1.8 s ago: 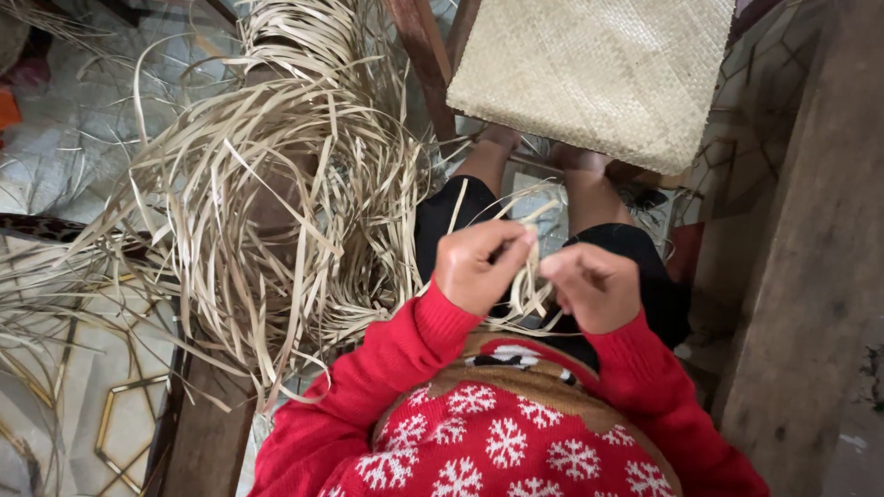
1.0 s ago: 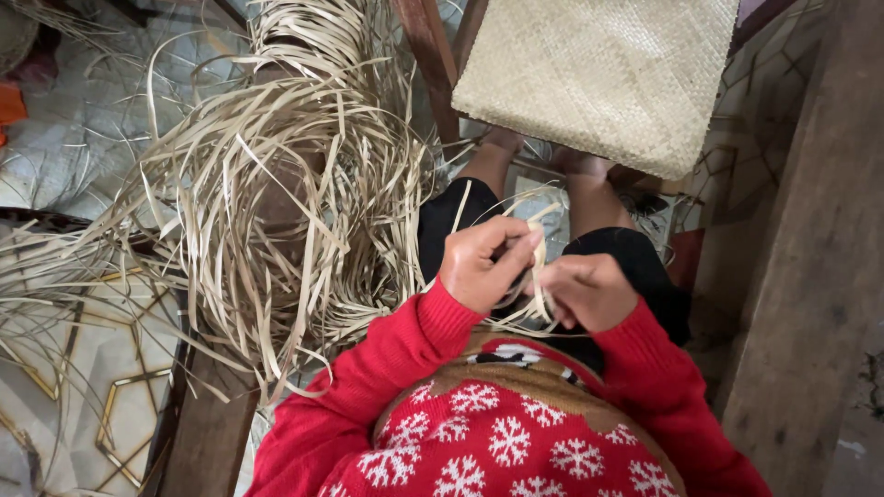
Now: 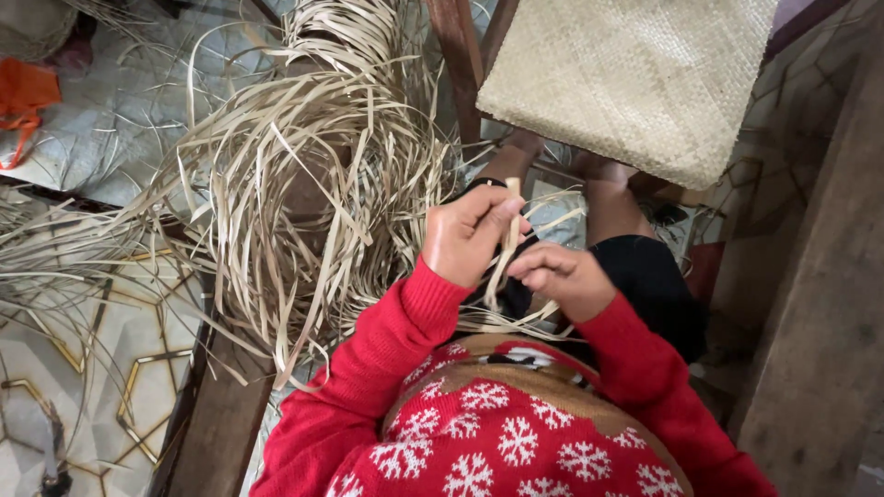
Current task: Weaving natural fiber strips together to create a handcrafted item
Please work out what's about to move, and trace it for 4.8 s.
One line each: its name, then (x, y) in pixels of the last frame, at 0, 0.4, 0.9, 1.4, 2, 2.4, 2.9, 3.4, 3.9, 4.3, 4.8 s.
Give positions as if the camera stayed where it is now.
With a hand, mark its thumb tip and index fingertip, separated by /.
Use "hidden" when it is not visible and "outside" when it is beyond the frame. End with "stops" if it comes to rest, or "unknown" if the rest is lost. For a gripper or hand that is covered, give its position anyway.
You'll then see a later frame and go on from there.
pale dried fiber strip: (508, 242) (533, 215) (534, 202) (545, 192) (489, 180) (509, 219) (530, 198) (504, 180) (550, 179) (534, 214) (538, 220)
left hand: (524, 203)/(531, 206) (536, 227)/(533, 209) (538, 227)/(536, 227) (542, 215)/(543, 212) (487, 202)/(486, 202) (521, 229)/(515, 237) (539, 201)/(518, 216) (519, 184)/(498, 202) (531, 208)/(531, 184) (507, 244)/(505, 233) (496, 239)/(500, 227)
right hand: (526, 277)/(514, 271) (513, 256)/(518, 271) (526, 241)/(521, 249) (529, 234)/(529, 249) (500, 283)/(497, 275) (509, 271)/(517, 252) (499, 278)/(497, 272) (512, 296)/(498, 298) (525, 234)/(532, 231) (520, 232)/(526, 232) (531, 235)/(543, 245)

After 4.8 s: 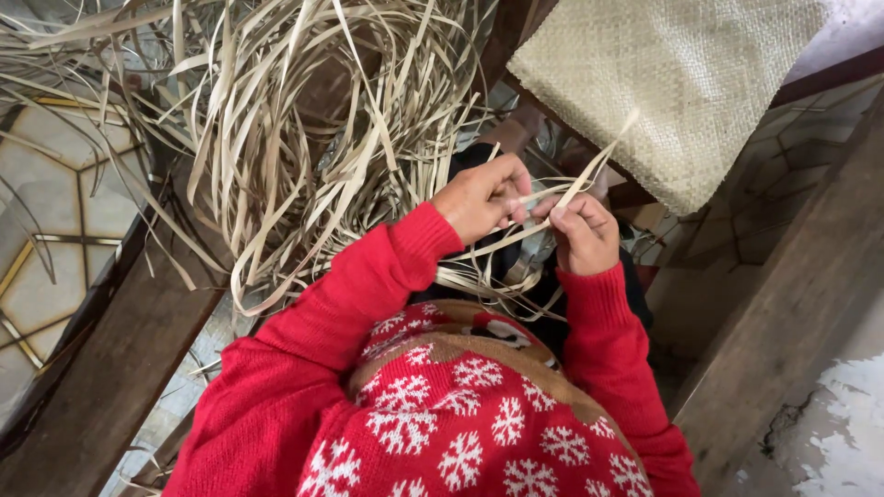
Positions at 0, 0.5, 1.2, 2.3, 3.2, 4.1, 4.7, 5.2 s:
pale dried fiber strip: (566, 199) (564, 194) (557, 193) (526, 211) (508, 180) (480, 180) (500, 197) (504, 184)
thin curled fiber sliver: hidden hidden hidden hidden (551, 234) (568, 270) (598, 254) (755, 279)
left hand: (519, 206)/(528, 195) (541, 220)/(536, 209) (536, 206)/(541, 204) (512, 195)/(519, 191) (477, 225)/(488, 189) (483, 243)/(479, 240) (470, 238)/(471, 248) (469, 234)/(474, 236)
right hand: (552, 212)/(558, 225) (548, 204)/(549, 218) (523, 232)/(534, 231) (483, 253)/(485, 261) (575, 239)/(575, 247) (575, 290)/(587, 305) (629, 281)/(627, 277) (768, 396)/(771, 388)

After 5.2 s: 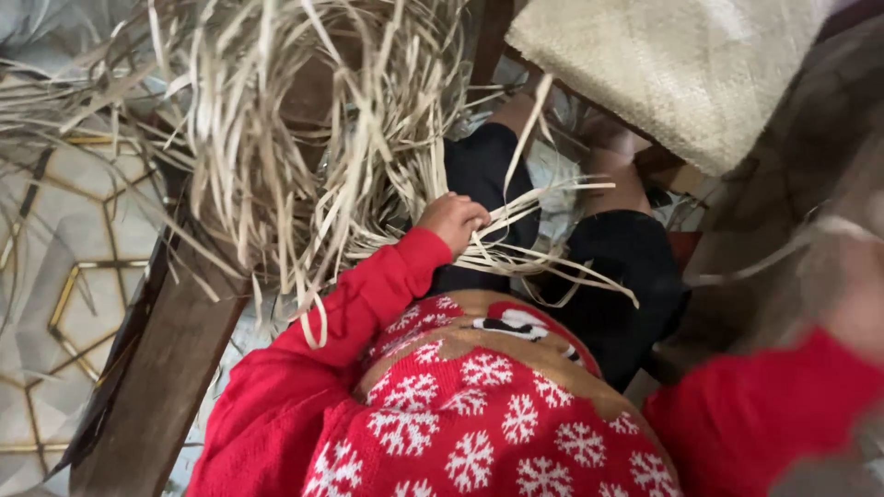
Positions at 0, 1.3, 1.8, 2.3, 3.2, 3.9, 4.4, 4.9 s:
pale dried fiber strip: (514, 166) (553, 269) (554, 202) (547, 200) (513, 162) (562, 179) (522, 198) (522, 198)
thin curled fiber sliver: (801, 242) (648, 224) (648, 224) (648, 224) (648, 224) (648, 224) (648, 224) hidden
left hand: (482, 221)/(488, 222) (513, 227)/(512, 228) (527, 219)/(531, 213) (505, 249)/(515, 213) (479, 212)/(486, 207) (556, 242)/(559, 172) (508, 137)/(501, 106) (512, 269)/(545, 279)
right hand: (825, 370)/(830, 361) (522, 237)/(528, 252) (514, 241)/(514, 250) (516, 239)/(516, 245) (714, 215)/(707, 201) (604, 176)/(603, 164) (715, 186)/(726, 185) (693, 227)/(697, 218)

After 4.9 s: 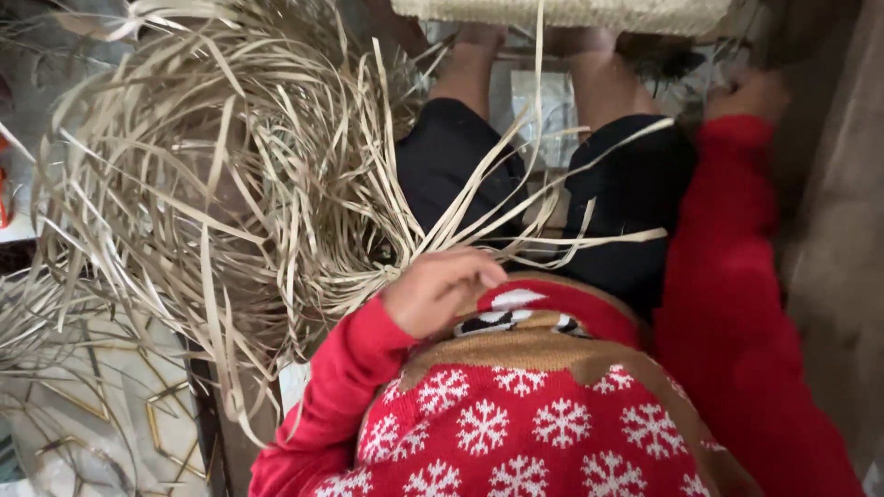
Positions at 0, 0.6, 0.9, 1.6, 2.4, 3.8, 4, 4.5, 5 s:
pale dried fiber strip: (580, 242) (577, 245) (589, 245) (561, 199) (541, 202) (518, 190) (517, 191) (528, 195) (553, 206)
left hand: (465, 276)/(500, 275) (523, 243)/(564, 221) (569, 248)/(578, 228) (540, 221)/(542, 221) (548, 201)/(552, 199) (527, 188)/(522, 184) (525, 190)/(520, 186) (534, 197)/(533, 193) (552, 218)/(576, 204)
right hand: (719, 95)/(721, 81) (607, 231)/(618, 210) (614, 229)/(613, 222) (591, 200)/(585, 165) (568, 207)/(573, 198) (555, 196)/(557, 199) (555, 190)/(556, 189) (561, 202)/(549, 196) (691, 139)/(695, 118)

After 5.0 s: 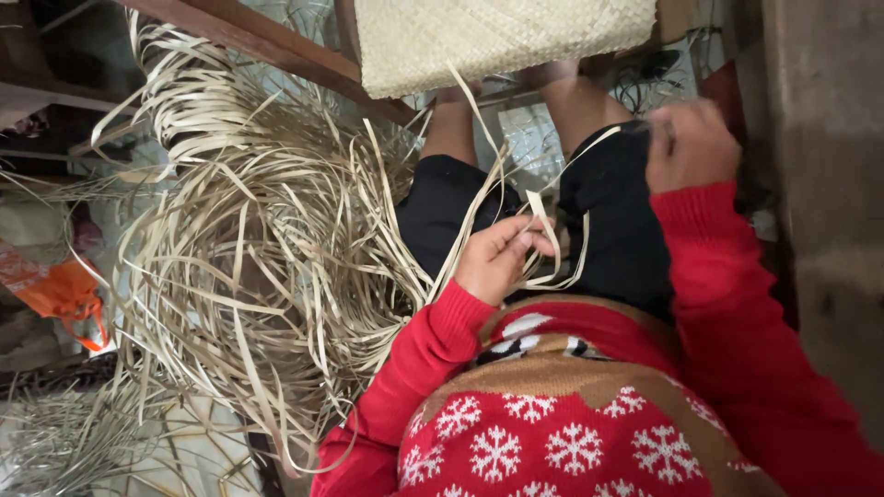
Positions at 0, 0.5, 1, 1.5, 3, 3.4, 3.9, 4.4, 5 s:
pale dried fiber strip: (541, 226) (547, 219) (577, 209) (573, 258) (571, 277) stops
left hand: (532, 239)/(551, 222) (554, 233)/(557, 201) (573, 216)/(575, 209) (568, 258)/(568, 246) (572, 281)/(568, 268) (577, 281)/(570, 269) (573, 274)/(568, 267) stops
right hand: (648, 136)/(643, 118) (552, 214)/(547, 205) (589, 205)/(591, 207) (582, 259)/(576, 261) (580, 282)/(578, 282) (581, 279)/(579, 281) stops

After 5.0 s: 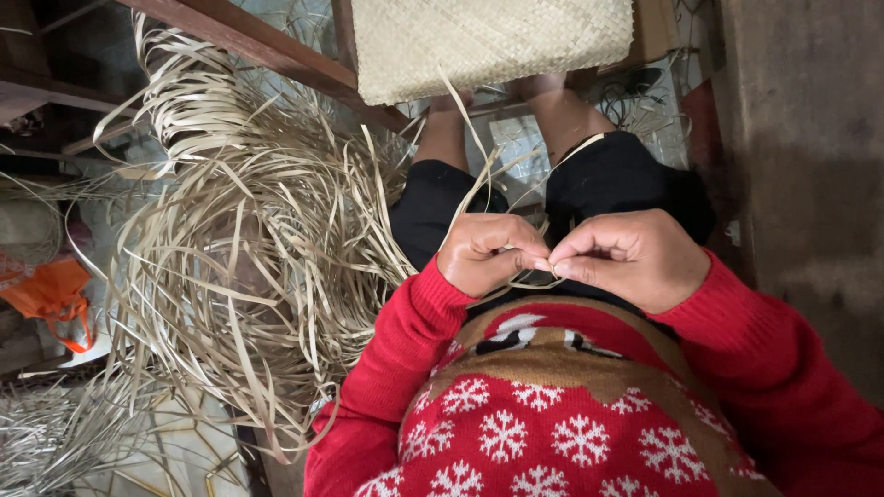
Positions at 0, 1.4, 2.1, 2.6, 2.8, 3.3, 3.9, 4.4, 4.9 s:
left hand: (551, 262)/(546, 258) (546, 275)/(540, 263) (553, 282)/(549, 271) (544, 277)/(541, 263) (546, 277)/(540, 264) (549, 281)/(544, 267) (543, 279)/(538, 262) (546, 272)/(538, 257) (543, 271)/(536, 252)
right hand: (561, 267)/(555, 264) (551, 279)/(550, 282) (553, 272)/(555, 285) (556, 278)/(548, 279) (555, 277)/(549, 279) (550, 275)/(550, 281) (553, 276)/(547, 278) (553, 268)/(551, 273) (563, 276)/(558, 272)

